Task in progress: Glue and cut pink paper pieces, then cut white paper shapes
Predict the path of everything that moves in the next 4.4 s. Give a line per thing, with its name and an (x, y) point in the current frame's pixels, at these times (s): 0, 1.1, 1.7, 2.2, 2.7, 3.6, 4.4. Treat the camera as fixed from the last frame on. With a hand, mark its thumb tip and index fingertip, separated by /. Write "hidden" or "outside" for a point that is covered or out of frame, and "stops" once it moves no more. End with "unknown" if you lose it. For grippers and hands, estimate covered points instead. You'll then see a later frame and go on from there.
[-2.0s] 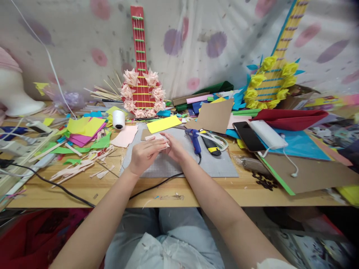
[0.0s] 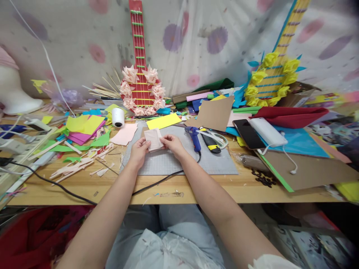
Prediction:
pink paper-covered card: (154, 140) (157, 144) (158, 144) (160, 139) (160, 140) (161, 137) (158, 136)
left hand: (153, 141)/(152, 137) (157, 145)/(157, 140) (160, 140)/(159, 139) (160, 133)/(158, 134) (159, 130)/(156, 133) (153, 130)/(152, 132) (154, 135)/(153, 132)

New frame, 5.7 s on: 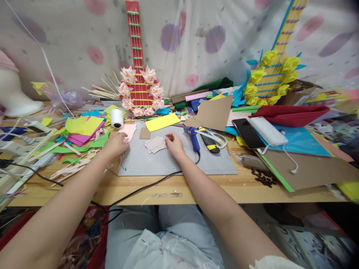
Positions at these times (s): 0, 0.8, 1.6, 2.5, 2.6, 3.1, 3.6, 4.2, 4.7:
small brown cardboard rectangle: (145, 133) hidden (152, 140) (163, 134) (163, 134) (161, 136) (163, 135) (149, 135) (152, 135)
pale pink paper sheet: (128, 132) (127, 134) (141, 132) (140, 135) (140, 135) (133, 124) (133, 130) (130, 131) (130, 131)
left hand: (127, 144)/(127, 136) (122, 134)/(120, 129) (145, 138)/(140, 131) (138, 145)/(139, 143) (138, 145)/(139, 144) (126, 124)/(128, 125) (133, 133)/(133, 125) (147, 133)/(151, 131) (151, 135)/(153, 137)
right hand: (167, 139)/(165, 137) (140, 137)/(137, 136) (150, 146)/(153, 136) (163, 139)/(166, 135) (163, 139)/(167, 135) (162, 140)/(166, 136) (162, 139)/(165, 133) (158, 150)/(156, 136) (167, 147)/(167, 148)

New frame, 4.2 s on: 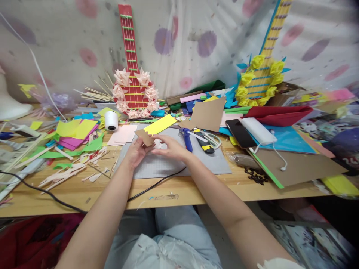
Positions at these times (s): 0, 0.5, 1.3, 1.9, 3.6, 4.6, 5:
pale pink paper sheet: (126, 134) (126, 134) (126, 134) (126, 134) (146, 111) (161, 131) (161, 131)
left hand: (142, 136)/(147, 133) (147, 137)/(149, 140) (115, 140)/(116, 141) (113, 141)/(116, 141) (120, 142)/(121, 132) (148, 144)/(136, 129) (144, 141)/(132, 127)
right hand: (154, 152)/(151, 138) (163, 149)/(163, 150) (161, 147)/(160, 147) (153, 145)/(152, 145) (148, 107)/(145, 100) (180, 147)/(189, 153) (181, 135)/(183, 136)

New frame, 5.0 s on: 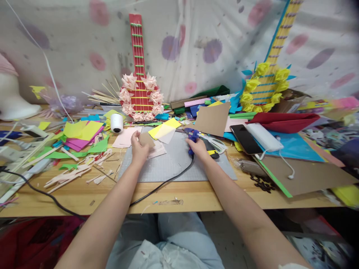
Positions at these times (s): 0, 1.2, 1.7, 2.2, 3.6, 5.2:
small brown cardboard rectangle: (146, 140) (165, 139) (181, 140) (185, 146) stops
blue hot glue gun: (192, 135) (181, 133) (194, 132) (195, 136) (205, 132) (204, 133)
left hand: (148, 144)/(137, 129) (152, 142)/(154, 140) unknown
right hand: (185, 139)/(188, 140) (171, 141)/(175, 137) (186, 140)/(189, 136) (190, 147)/(191, 143) (197, 140)/(198, 139) (195, 139)/(196, 138)

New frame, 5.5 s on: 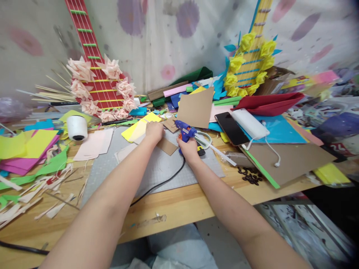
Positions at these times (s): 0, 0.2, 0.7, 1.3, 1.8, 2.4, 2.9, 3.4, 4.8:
small brown cardboard rectangle: (167, 146) (167, 146) (167, 146) (167, 146) (167, 146) (167, 146) (167, 146) (167, 147) (129, 142)
blue hot glue gun: (186, 131) (185, 130) (184, 130) (184, 130) (184, 131) (184, 132) (182, 133) (182, 133) (155, 136)
left hand: (161, 129)/(160, 130) (157, 126)/(156, 127) (166, 133)/(166, 133) (162, 129)/(161, 130) (94, 138)/(96, 136) (55, 165)/(44, 162) (77, 138)/(72, 140) (171, 153)/(162, 142) (126, 143)/(131, 137)

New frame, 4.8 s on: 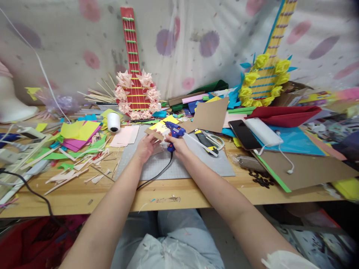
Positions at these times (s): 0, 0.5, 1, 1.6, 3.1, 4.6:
small brown cardboard rectangle: (154, 134) (138, 135) (142, 137) (143, 137) (145, 139) (142, 139)
blue hot glue gun: (176, 132) (167, 141) (164, 143) (163, 143) (166, 138) (167, 137)
left hand: (154, 134)/(157, 131) (134, 132)/(140, 131) (137, 134)/(144, 135) (139, 135)/(146, 135) (143, 137)/(147, 138) (138, 135)/(143, 133)
right hand: (165, 135)/(169, 134) (162, 146)/(166, 152) (158, 149)/(161, 151) (158, 149)/(162, 152) (159, 142)/(163, 146) (160, 141)/(165, 146)

